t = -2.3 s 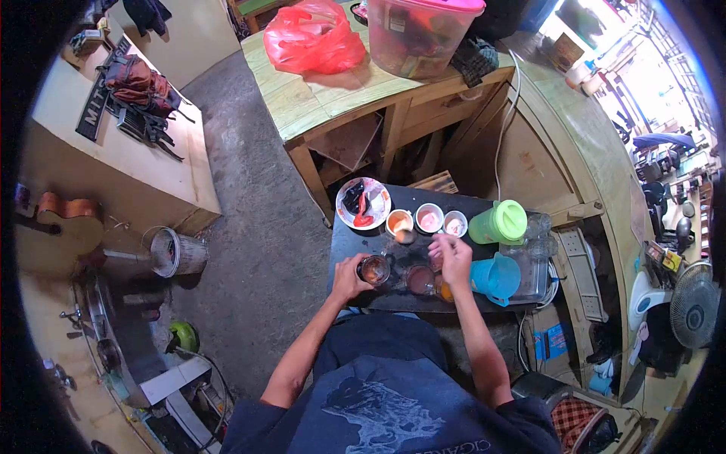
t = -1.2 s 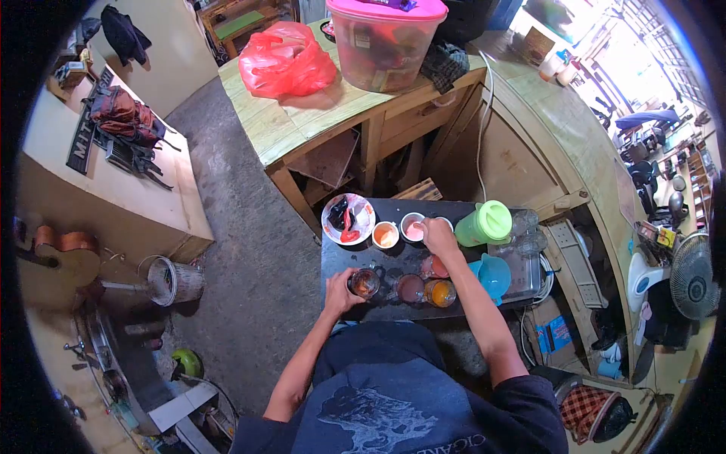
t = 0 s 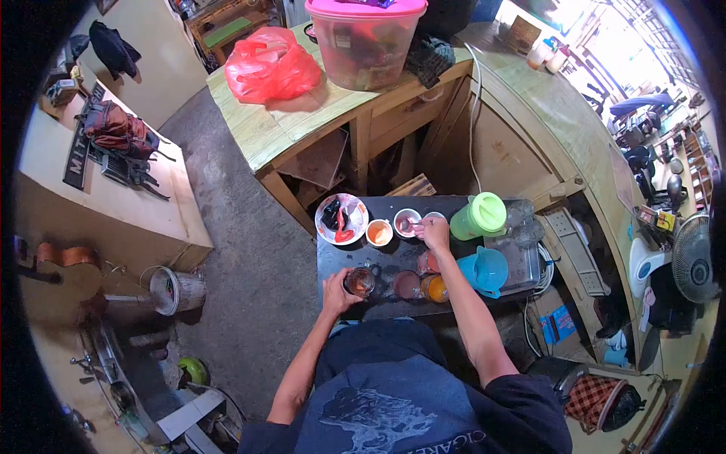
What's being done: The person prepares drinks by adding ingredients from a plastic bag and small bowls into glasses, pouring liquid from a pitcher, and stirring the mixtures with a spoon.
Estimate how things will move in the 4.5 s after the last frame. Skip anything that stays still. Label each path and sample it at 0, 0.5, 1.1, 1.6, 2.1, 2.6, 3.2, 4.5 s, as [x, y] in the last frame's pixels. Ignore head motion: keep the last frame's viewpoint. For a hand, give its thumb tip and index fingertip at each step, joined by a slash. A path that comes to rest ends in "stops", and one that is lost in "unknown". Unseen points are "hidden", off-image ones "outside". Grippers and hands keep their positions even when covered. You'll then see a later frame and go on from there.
metal spoon: [413, 225] [413, 228] [403, 231] [372, 276] [376, 277] [439, 226] [438, 223] [439, 230]
right hand: [426, 220]/[419, 223] [433, 220]/[425, 223] [426, 220]/[419, 227] [386, 279]/[381, 274] [399, 275]/[394, 271] [443, 223]/[446, 228] [442, 226]/[439, 224] [458, 228]/[452, 230]

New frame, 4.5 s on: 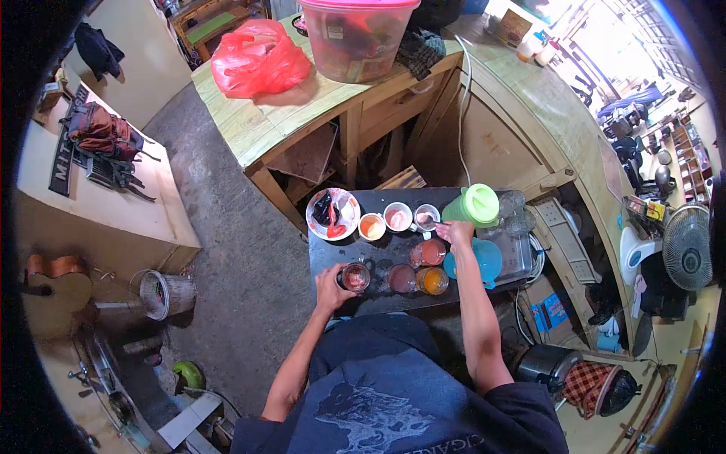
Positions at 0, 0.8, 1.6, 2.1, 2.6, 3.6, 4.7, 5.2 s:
right hand: [451, 220]/[445, 222] [441, 222]/[439, 223] [440, 220]/[441, 216] [437, 226]/[433, 221] [437, 226]/[432, 220] [430, 215]/[432, 215] [441, 231]/[441, 230] [442, 227]/[443, 228]

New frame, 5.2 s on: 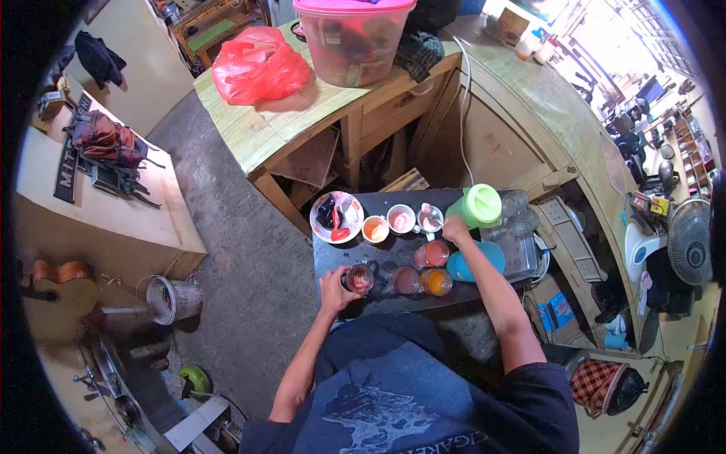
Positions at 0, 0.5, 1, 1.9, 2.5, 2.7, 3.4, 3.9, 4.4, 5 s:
metal spoon: [434, 219] [408, 223] [367, 276] [353, 274] stops
blue plastic pitcher: [478, 261] [478, 261] [478, 261] [478, 263] [477, 275] [481, 289] [407, 308] [403, 305] stops
right hand: [445, 229]/[446, 229] [420, 225]/[420, 230] [385, 284]/[384, 280] [501, 281]/[504, 277] [495, 293]/[492, 304] [501, 303]/[502, 319] [429, 313]/[443, 325] [417, 307]/[433, 318] stops

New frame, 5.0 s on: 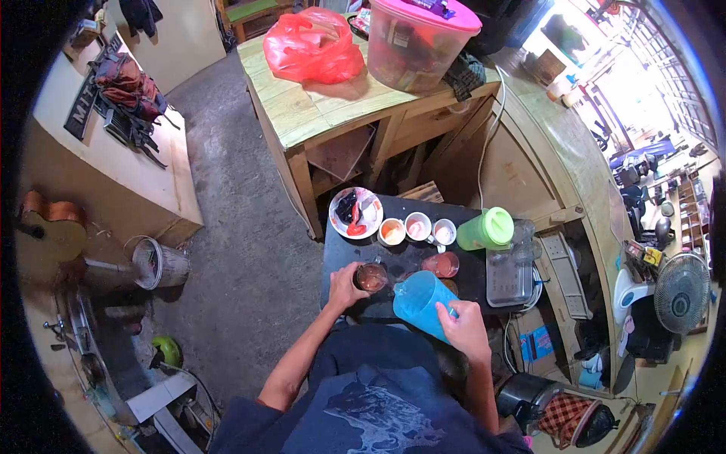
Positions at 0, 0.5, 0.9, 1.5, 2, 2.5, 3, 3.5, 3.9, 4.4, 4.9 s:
blue plastic pitcher: [425, 303] [426, 302] [425, 303] [427, 305] [494, 295] [499, 281] [488, 278] stops
left hand: [369, 294]/[364, 266] [370, 295]/[365, 267] [370, 295]/[363, 266] [373, 294]/[363, 266] [374, 293]/[363, 267] [377, 293]/[366, 266] [385, 289]/[381, 263] [388, 290]/[381, 259] [394, 288]/[376, 260] [389, 290]/[379, 263] [390, 292]/[384, 264]
right hand: [438, 307]/[451, 321] [440, 306]/[453, 318] [439, 305]/[451, 319] [442, 310]/[450, 322] [528, 312]/[522, 332] [514, 290]/[513, 308] [501, 294]/[500, 309] [516, 303]/[521, 300] [397, 269]/[398, 250] [384, 275]/[387, 268] [388, 280]/[392, 278]

